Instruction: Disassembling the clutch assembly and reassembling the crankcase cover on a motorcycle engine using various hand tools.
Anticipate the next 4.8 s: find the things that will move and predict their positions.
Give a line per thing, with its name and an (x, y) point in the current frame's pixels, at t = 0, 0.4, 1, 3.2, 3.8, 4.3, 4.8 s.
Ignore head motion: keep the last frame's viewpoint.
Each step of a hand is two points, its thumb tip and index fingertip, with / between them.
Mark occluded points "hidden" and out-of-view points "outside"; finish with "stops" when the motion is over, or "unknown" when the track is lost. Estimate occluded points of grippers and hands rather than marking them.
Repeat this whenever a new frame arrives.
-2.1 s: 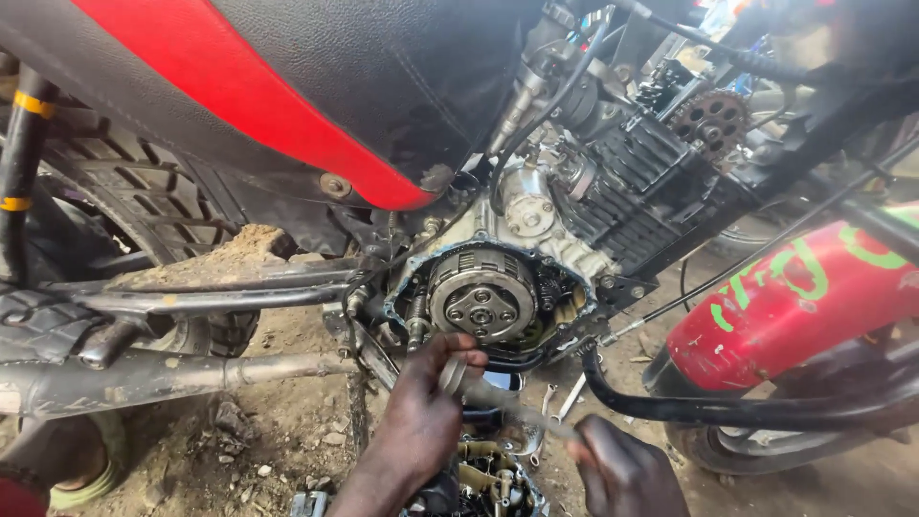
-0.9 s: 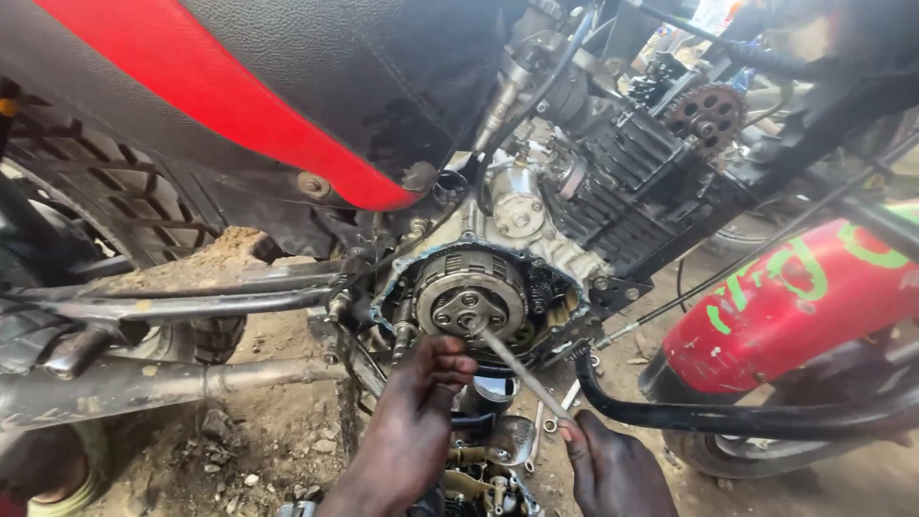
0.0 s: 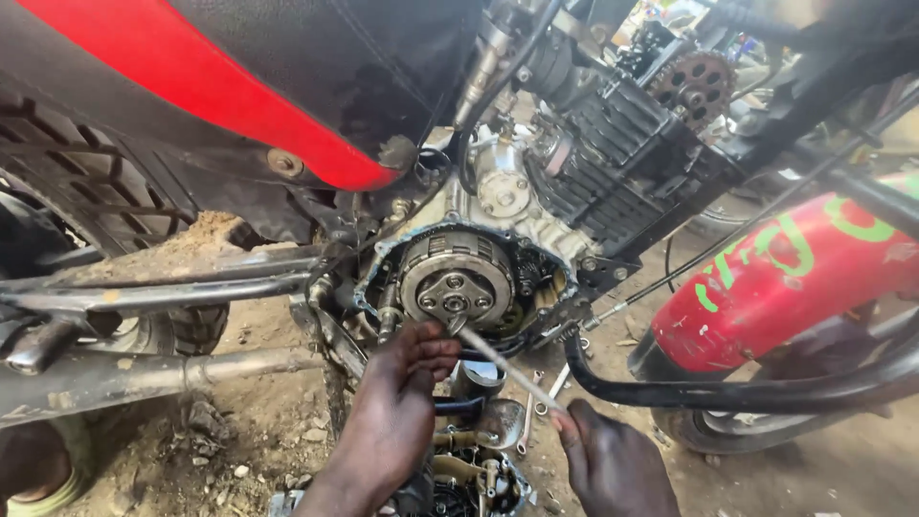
metal socket wrench: (508, 369) (498, 405) (495, 400) outside hidden hidden hidden
red-handled pliers: hidden hidden hidden hidden hidden (558, 413) (539, 408)
left hand: (430, 385)/(457, 344) (450, 380)/(453, 333) (439, 369)/(448, 331) (492, 359)/(503, 385) (487, 360)/(492, 374) (526, 401)/(518, 378) (477, 345)/(496, 353)
right hand: (567, 430)/(575, 440) (562, 452)/(579, 455) (563, 427)/(575, 430) unknown

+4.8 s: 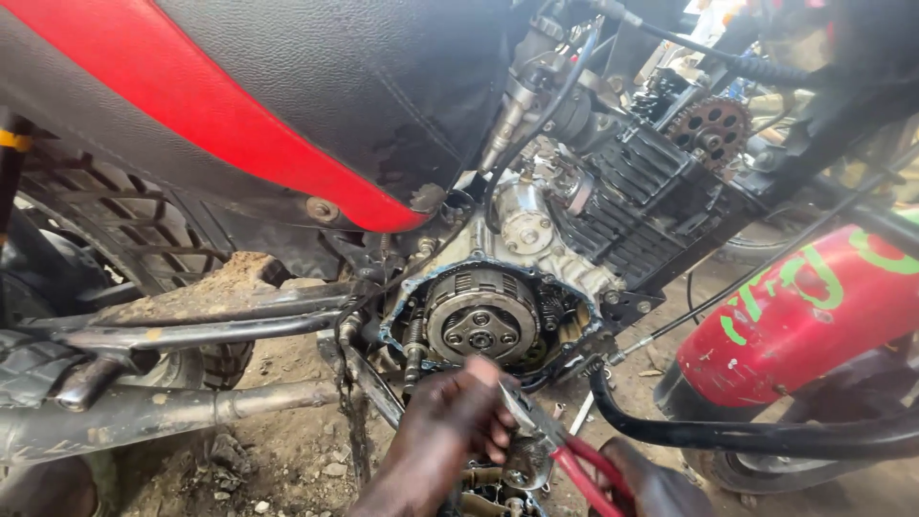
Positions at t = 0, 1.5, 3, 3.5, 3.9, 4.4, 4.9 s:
red-handled pliers: (557, 442) (545, 400) (526, 364) (551, 375) (544, 389) (552, 386) (570, 428)
left hand: (496, 381)/(514, 388) (364, 347)/(473, 363) (312, 408)/(384, 360) (300, 416)/(354, 352) (307, 414)/(362, 350) (378, 377)/(440, 356) (388, 372)/(464, 354)
right hand: (608, 497)/(602, 480) (599, 380)/(586, 369) (612, 389)/(621, 379) (628, 390)/(627, 380) (627, 417)/(582, 384) (646, 441)/(643, 415) (606, 505)/(591, 494)

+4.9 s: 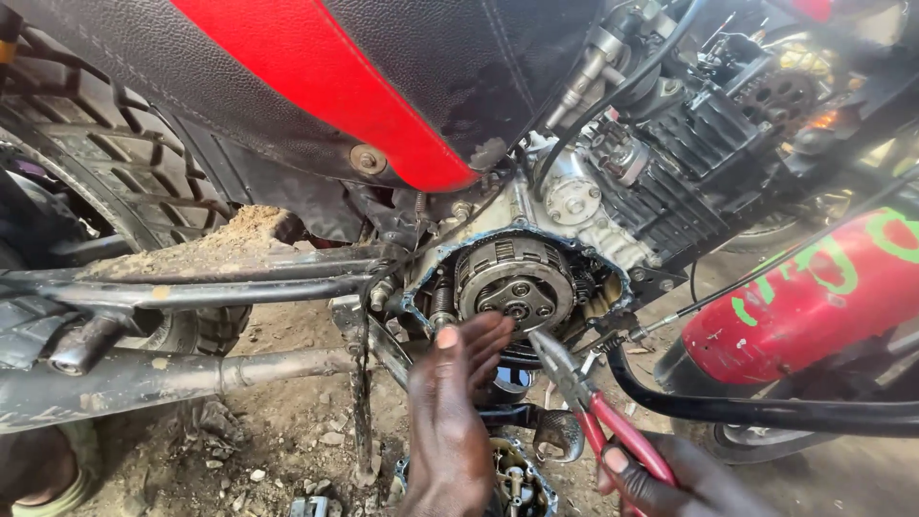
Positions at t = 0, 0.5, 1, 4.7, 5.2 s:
red-handled pliers: (589, 402) (579, 333) (566, 374) hidden hidden
left hand: (438, 337)/(503, 324) (414, 343)/(482, 345) (379, 370)/(427, 335) (513, 374)/(521, 340) (510, 358)/(523, 340)
right hand: (626, 477)/(608, 466) (673, 350)/(668, 319) (627, 380)/(644, 344) (540, 503)/(550, 484) unknown

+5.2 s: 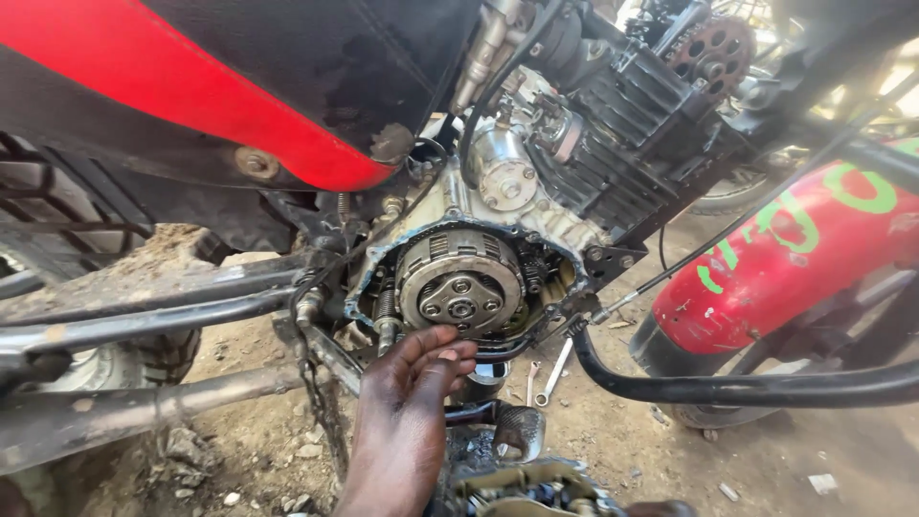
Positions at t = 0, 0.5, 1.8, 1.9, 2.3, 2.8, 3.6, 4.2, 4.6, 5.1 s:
silver crankcase cover: hidden hidden (478, 392) (479, 379) (478, 316) (472, 320) (479, 308) (468, 299) (471, 305) (471, 312)
left hand: (444, 361)/(463, 338) (341, 341)/(385, 346) (318, 392)/(372, 388) (315, 366)/(371, 368) (325, 285)/(388, 333) (338, 322)/(386, 367) (386, 384)/(359, 326) (374, 390)/(347, 325) (370, 381)/(351, 319) (367, 385)/(349, 321)

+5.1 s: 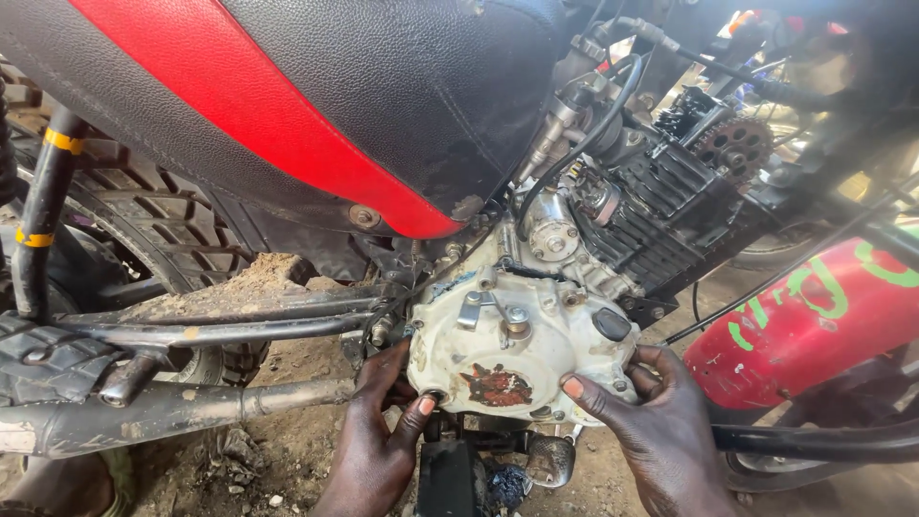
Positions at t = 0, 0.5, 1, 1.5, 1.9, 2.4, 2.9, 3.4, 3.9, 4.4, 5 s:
left hand: (426, 408)/(413, 350) (434, 398)/(412, 344) (439, 395)/(412, 345) (438, 398)/(415, 333) (442, 404)/(403, 347) (431, 397)/(395, 344) (422, 398)/(399, 371) (437, 381)/(419, 377) (426, 377)/(418, 384) (430, 376)/(416, 380) (429, 370)/(418, 376)
right hand: (584, 390)/(611, 352) (585, 390)/(609, 352) (591, 391)/(615, 357) (590, 397)/(596, 368) (594, 408)/(617, 378) (587, 390)/(612, 365) (579, 393)/(605, 362) (583, 393)/(605, 364) (581, 390)/(600, 358) (583, 394)/(608, 364) (583, 379)/(593, 352)

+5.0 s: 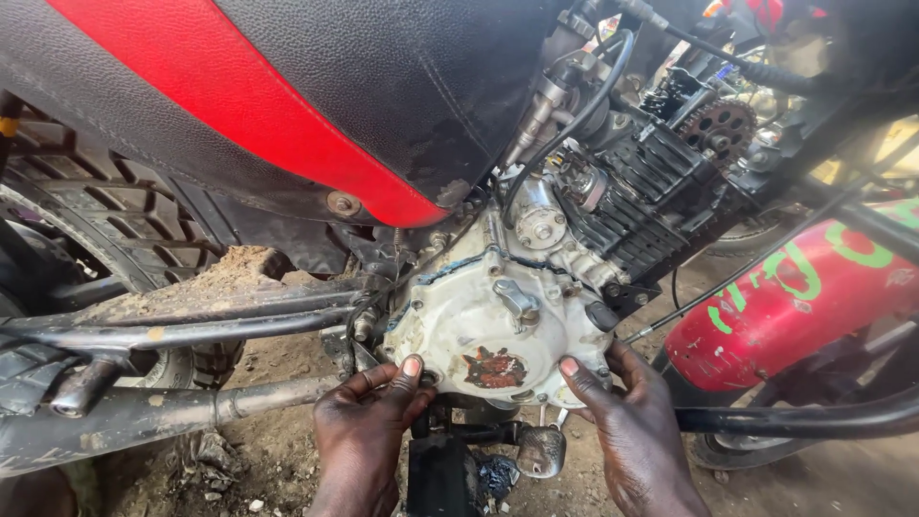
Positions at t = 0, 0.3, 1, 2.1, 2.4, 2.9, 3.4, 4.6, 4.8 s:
left hand: (414, 368)/(402, 375) (414, 371)/(401, 376) (417, 367)/(404, 372) (413, 367)/(402, 371) (410, 368)/(400, 368) (414, 367)/(402, 373) (409, 359)/(397, 368) (381, 403)/(392, 402) (394, 418)/(375, 386)
right hand: (568, 371)/(577, 344) (568, 381)/(586, 352) (572, 377)/(589, 351) (568, 372)/(582, 345) (568, 368)/(581, 342) (569, 372)/(602, 358) (468, 472)/(489, 471) (370, 418)/(379, 437) (353, 412)/(359, 404)

